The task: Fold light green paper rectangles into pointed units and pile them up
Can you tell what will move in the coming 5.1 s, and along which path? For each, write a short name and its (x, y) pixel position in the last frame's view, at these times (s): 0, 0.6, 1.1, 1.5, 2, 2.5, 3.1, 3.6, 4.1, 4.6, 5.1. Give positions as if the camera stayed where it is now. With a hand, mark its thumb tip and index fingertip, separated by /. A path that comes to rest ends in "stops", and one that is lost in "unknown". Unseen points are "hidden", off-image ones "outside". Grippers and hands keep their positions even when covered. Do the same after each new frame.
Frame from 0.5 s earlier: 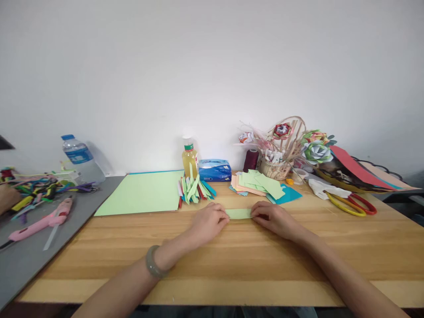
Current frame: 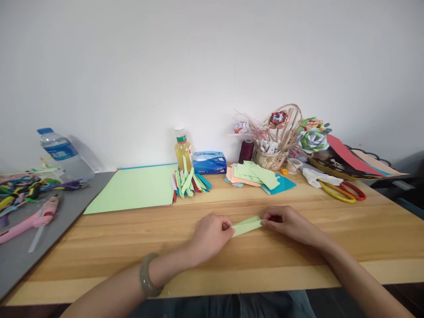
light green folded paper strip: (247, 226) (247, 228) (246, 227) (247, 227) (246, 227) (249, 225) (239, 205) (235, 208) (230, 202) (230, 199) (229, 197)
left hand: (230, 229)/(232, 231) (229, 232)/(233, 230) (229, 230)/(235, 233) (228, 230)/(234, 237) (229, 231)/(232, 237) (239, 240)/(240, 236) (225, 219)/(231, 211) (221, 219)/(229, 213) (218, 215)/(222, 211) (222, 216)/(229, 204) (191, 156)/(177, 145)
right hand: (262, 221)/(265, 226) (261, 222)/(262, 221) (261, 221)/(265, 223) (260, 220)/(263, 224) (260, 220)/(263, 224) (259, 219)/(257, 221) (229, 237)/(226, 204) (245, 234)/(243, 203) (242, 226)/(241, 198) (229, 224)/(227, 199) (235, 210)/(233, 188)

